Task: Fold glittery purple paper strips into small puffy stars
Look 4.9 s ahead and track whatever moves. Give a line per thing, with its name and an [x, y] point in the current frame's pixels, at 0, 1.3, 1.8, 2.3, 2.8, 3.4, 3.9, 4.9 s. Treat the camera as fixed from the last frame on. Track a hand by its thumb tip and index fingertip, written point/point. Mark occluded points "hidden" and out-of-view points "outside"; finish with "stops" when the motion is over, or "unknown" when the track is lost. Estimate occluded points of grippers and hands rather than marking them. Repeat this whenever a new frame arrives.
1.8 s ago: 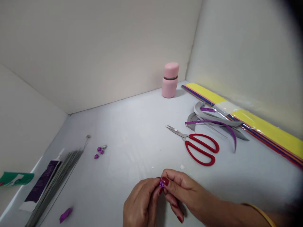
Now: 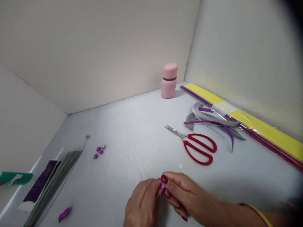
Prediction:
right hand: [160, 175]/[165, 195] [160, 176]/[165, 193] [160, 177]/[163, 196] [161, 174]/[164, 191] [159, 176]/[167, 194] [161, 174]/[164, 192] [159, 172]/[164, 188] [160, 173]/[167, 191]

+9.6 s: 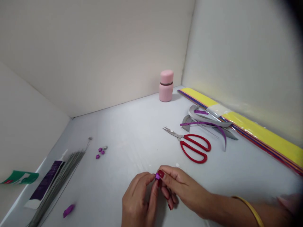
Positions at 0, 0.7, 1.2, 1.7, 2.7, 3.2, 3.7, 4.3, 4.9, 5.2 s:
left hand: [153, 184]/[158, 179] [154, 183]/[160, 180] [155, 184]/[158, 178] [155, 183]/[161, 178] [156, 181]/[164, 182] [155, 183]/[160, 179] [153, 183]/[161, 178] [155, 183]/[159, 177] [154, 183]/[160, 176] [157, 181]/[165, 184]

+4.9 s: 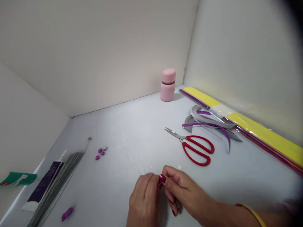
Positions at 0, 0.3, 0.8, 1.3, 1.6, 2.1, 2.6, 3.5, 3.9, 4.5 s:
left hand: [155, 187]/[162, 179] [159, 186]/[167, 189] [156, 188]/[161, 179] [154, 186]/[162, 181] [157, 185]/[163, 178] [154, 186]/[160, 178] [152, 191]/[163, 181] [152, 190]/[160, 185] [153, 191]/[162, 186] [153, 190]/[163, 186]
right hand: [158, 175]/[165, 189] [159, 176]/[163, 193] [159, 174]/[163, 190] [158, 175]/[163, 190] [160, 174]/[164, 189] [158, 174]/[162, 190] [159, 189]/[163, 189] [163, 187]/[156, 190] [164, 185]/[157, 191] [165, 183]/[158, 189]

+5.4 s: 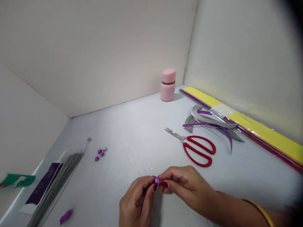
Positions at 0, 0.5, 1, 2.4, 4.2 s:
left hand: [153, 186]/[157, 181] [158, 187]/[161, 183] [160, 187]/[160, 184] [161, 188]/[160, 183] [158, 187]/[162, 185]
right hand: [162, 183]/[157, 183] [161, 183]/[155, 182] [163, 184]/[153, 185] [163, 184]/[157, 188] [162, 185]/[157, 190]

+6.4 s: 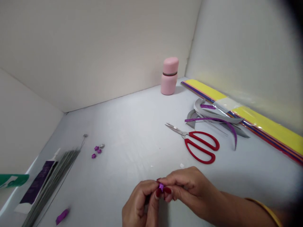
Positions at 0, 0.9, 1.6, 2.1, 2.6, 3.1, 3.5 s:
small glittery purple paper star: [161, 187] [160, 184] [160, 184] [161, 181] [161, 184] stops
right hand: [165, 187]/[156, 193] [164, 185]/[155, 185] [163, 184]/[159, 192] [163, 181]/[159, 183] [165, 183]/[161, 188] [162, 183]/[162, 189] [161, 180]/[164, 189]

